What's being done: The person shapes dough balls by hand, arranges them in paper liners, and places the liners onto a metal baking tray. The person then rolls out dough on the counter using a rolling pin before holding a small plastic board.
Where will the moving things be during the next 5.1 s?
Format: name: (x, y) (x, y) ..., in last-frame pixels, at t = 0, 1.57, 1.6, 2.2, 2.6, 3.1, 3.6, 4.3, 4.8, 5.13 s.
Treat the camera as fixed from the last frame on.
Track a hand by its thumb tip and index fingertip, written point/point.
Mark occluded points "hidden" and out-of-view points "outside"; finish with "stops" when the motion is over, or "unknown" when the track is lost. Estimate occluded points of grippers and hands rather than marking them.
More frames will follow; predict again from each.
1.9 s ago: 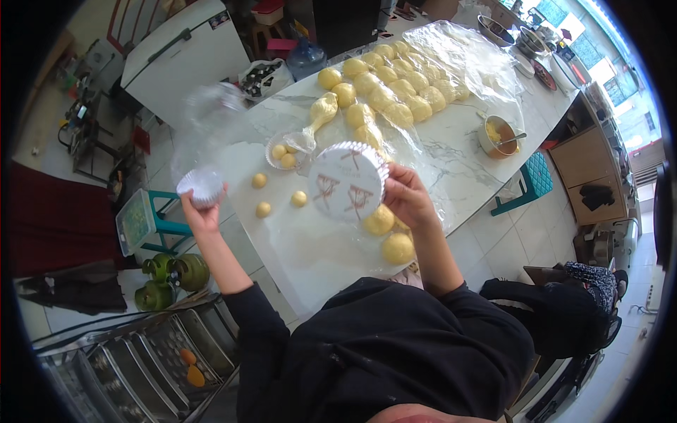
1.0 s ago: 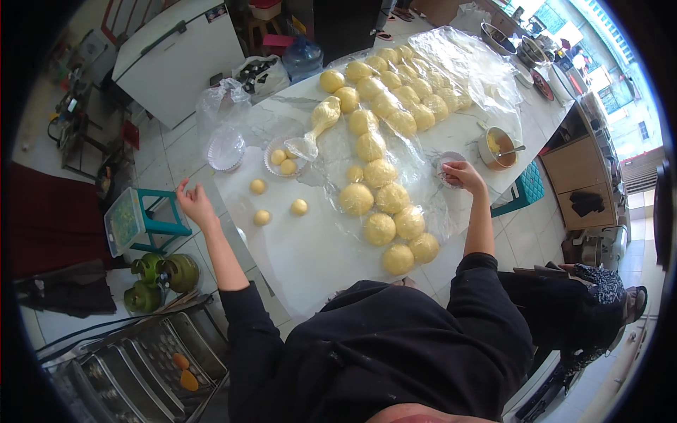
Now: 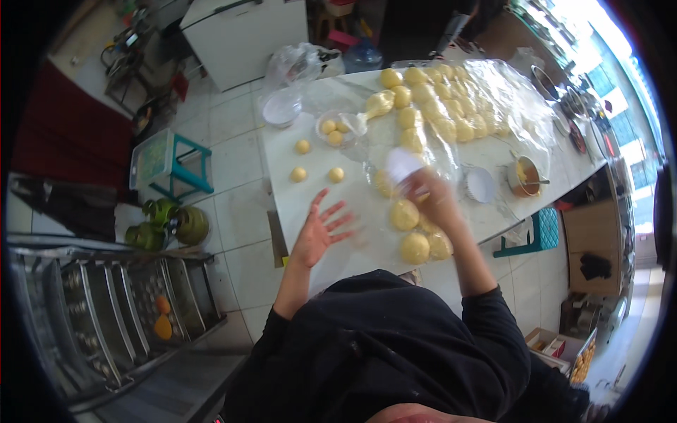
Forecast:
single white paper liner: (405, 169) (309, 229) (307, 230) (308, 222) (300, 233) (303, 253) (339, 286) (367, 334) (374, 286) (357, 287)
small dough ball: (303, 146) (303, 146) (303, 146) (297, 216) (290, 229) (296, 250) (337, 276) (364, 329) (372, 283) (355, 284)
small dough ball: (298, 174) (305, 241) (305, 240) (313, 236) (303, 246) (302, 267) (330, 293) (359, 342) (367, 291) (352, 292)
small dough ball: (336, 174) (307, 226) (306, 225) (319, 224) (308, 232) (311, 253) (346, 287) (370, 338) (375, 287) (359, 287)
paper liner with three dough balls: (334, 129) (334, 129) (334, 129) (334, 129) (337, 130) (347, 164) (399, 309) (413, 321) (381, 290) (377, 291)
left hand: (319, 207)/(327, 194) (310, 237)/(292, 217) (310, 237)/(291, 217) (300, 221)/(300, 215) (303, 237)/(293, 230) (307, 257)/(295, 247) (340, 284)/(336, 267) (365, 337)/(363, 323) (373, 285)/(370, 277) (356, 288)/(353, 278)
right hand: (415, 192)/(414, 185) (315, 211)/(297, 201) (310, 197)/(294, 183) (315, 220)/(304, 205) (349, 131)/(359, 128) (365, 160)/(355, 157) (414, 304)/(408, 288) (425, 319)/(420, 307) (386, 284)/(381, 277) (386, 266)/(378, 264)

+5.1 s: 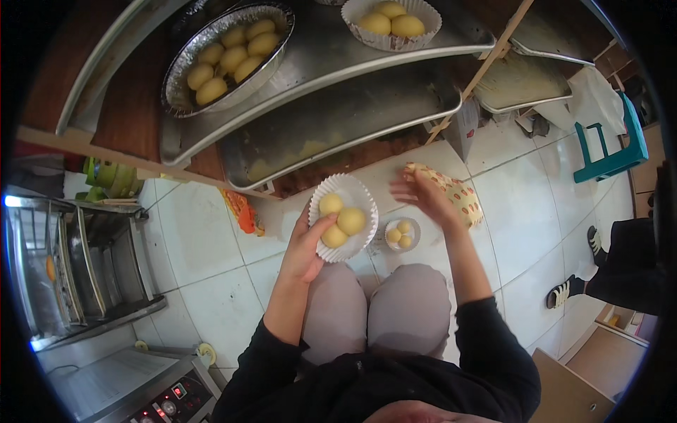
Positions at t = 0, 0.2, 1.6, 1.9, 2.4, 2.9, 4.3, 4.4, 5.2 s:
single white paper liner: (343, 217) (353, 217) (273, 57) (273, 57) (273, 57) (273, 57) hidden hidden hidden
paper liner with three dough balls: (400, 235) (400, 235) (400, 235) (400, 235) (406, 231) (534, 269) hidden hidden hidden
paper liner with three dough balls: (390, 22) (390, 22) hidden hidden hidden hidden outside outside (248, 132)
metal baking tray: (338, 127) (338, 127) (410, 198) (356, 166) (364, 162) (351, 178) (313, 180) (312, 181) (290, 187)
left hand: (333, 215)/(331, 194) (339, 220)/(333, 192) (244, 189)/(232, 160) (252, 259)/(261, 247) (268, 261)/(271, 244) (278, 263)/(283, 241) (295, 266)/(296, 237) (295, 267)/(295, 236) (300, 271)/(294, 231)
right hand: (417, 168)/(398, 173) (392, 117)/(368, 127) (426, 240)/(410, 234) (426, 225)/(408, 224) (423, 230)/(422, 221) (552, 269)/(539, 255) outside outside (339, 103)/(334, 98)

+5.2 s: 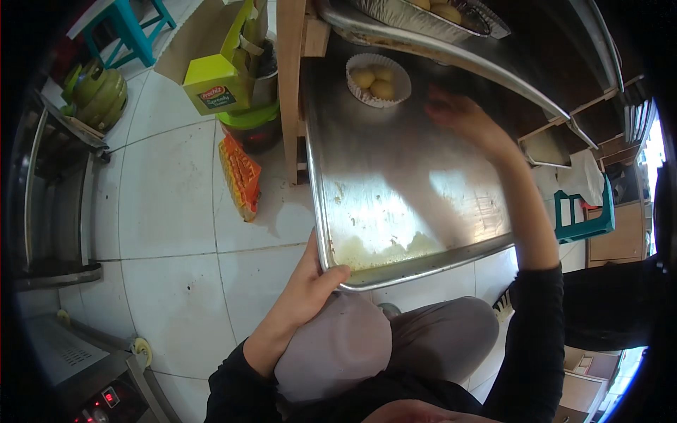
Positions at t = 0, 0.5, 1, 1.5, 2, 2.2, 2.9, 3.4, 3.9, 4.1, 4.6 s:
paper liner with three dough balls: hidden hidden (558, 35) (477, 125) (450, 81) hidden hidden hidden hidden hidden hidden
metal baking tray: (407, 159) (414, 160) (425, 162) (416, 161) (416, 134) (421, 105) (554, 64) hidden hidden hidden hidden
left hand: (342, 271)/(332, 222) (349, 272)/(339, 219) (347, 268)/(339, 222) (339, 265)/(335, 221) (327, 206)/(328, 191) (326, 124)/(326, 122) (604, 242)/(577, 256) unknown
right hand: (437, 103)/(423, 97) (511, 18)/(507, 22) (569, 40)/(545, 32) (503, 129)/(483, 126) (470, 227)/(489, 202) (459, 158)/(467, 136) (544, 208)/(533, 214) unknown

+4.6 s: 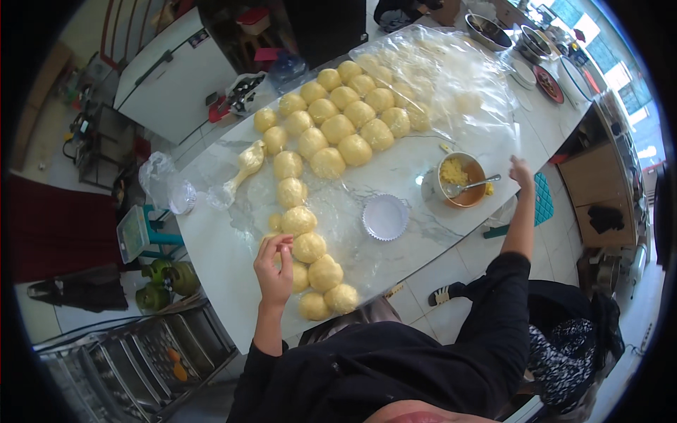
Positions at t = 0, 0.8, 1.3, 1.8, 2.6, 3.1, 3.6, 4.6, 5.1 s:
white rolling pin: (516, 143) (246, 250) (205, 287) (173, 313) (163, 320) (173, 290) (159, 300) (165, 375) (193, 310)
clear plastic sheet: (439, 85) (424, 89) (415, 86) (415, 86) (415, 86) (431, 95) (415, 93) (406, 89) (406, 89)
large piece of yellow dough: (354, 150) (354, 150) (351, 150) (355, 148) (387, 167) stops
left hand: (286, 246)/(288, 237) (254, 271)/(248, 276) (225, 293)/(224, 299) (195, 312)/(203, 321) (189, 318)/(197, 323) (204, 288)/(212, 296) (192, 295)/(201, 306) (174, 365)/(180, 368) (222, 334)/(225, 337)
right hand: (495, 152)/(501, 155) (356, 174)/(355, 172) (332, 173)/(328, 142) (335, 161)/(330, 141) (382, 175)/(394, 153) (496, 180)/(498, 178) (479, 180)/(480, 179) (244, 285)/(241, 264) (236, 314)/(232, 294)

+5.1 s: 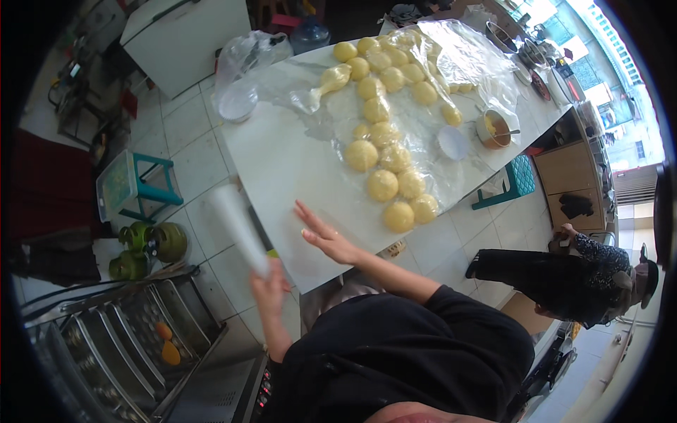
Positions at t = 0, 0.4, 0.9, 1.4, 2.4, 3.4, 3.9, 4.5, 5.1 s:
white rolling pin: (241, 231) (386, 199) (245, 226) (248, 224) (287, 207) (274, 248) (216, 216) (263, 166) (274, 177)
large piece of yellow dough: (451, 113) (451, 113) (492, 106) (296, 226) (294, 211) (301, 220) (268, 165) (277, 179) (276, 180)
left hand: (279, 260)/(280, 267) (390, 230)/(378, 226) (282, 246)/(281, 256) (255, 252)/(244, 247) (256, 196)/(251, 203) (267, 280)/(253, 274) (224, 244)/(211, 243) (233, 158)/(219, 148) (250, 166)/(247, 177)
right hand: (308, 229)/(300, 208) (464, 106)/(466, 101) (483, 112)/(490, 98) (310, 232)/(287, 207) (293, 180)/(306, 180) (298, 203)/(288, 197) (291, 186)/(280, 179) (268, 133)/(273, 123) (279, 145)/(288, 143)

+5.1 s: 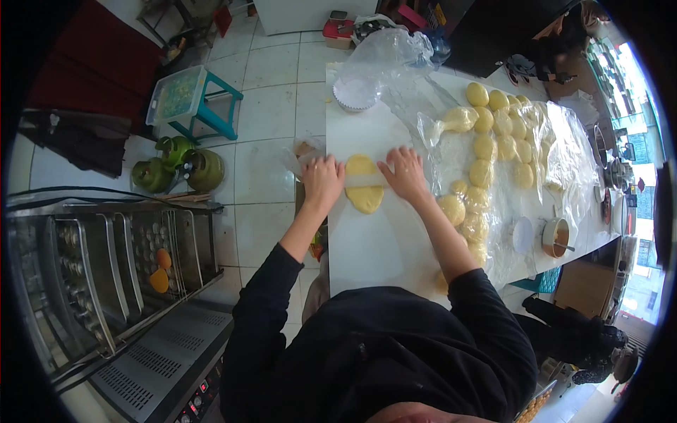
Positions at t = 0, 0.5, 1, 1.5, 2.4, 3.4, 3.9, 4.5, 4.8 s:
white rolling pin: (363, 180) (366, 218) (361, 150) (345, 131) (260, 205) (312, 192) (336, 207) (267, 234) (275, 221)
clear plastic sheet: (565, 155) (565, 155) (565, 155) (565, 155) (565, 155) (570, 168) (567, 166) stops
large yellow dough ball: (523, 176) (523, 176) (523, 176) (523, 176) (523, 176) (523, 176) (515, 174) (543, 251) (380, 272)
left hand: (345, 157)/(335, 164) (356, 227)/(349, 202) (344, 127)/(335, 117) (310, 135)/(307, 156) (238, 226)/(262, 238) (313, 215)/(331, 226) (343, 230)/(357, 240) (271, 258)/(291, 260) (272, 254)/(275, 250)
right hand: (385, 154)/(392, 156) (384, 222)/(389, 194) (379, 121)/(386, 113) (363, 178)/(379, 152) (366, 170)/(391, 145) (530, 184)/(523, 182) (503, 175)/(517, 163) (533, 244)/(547, 229) (383, 280)/(382, 253)

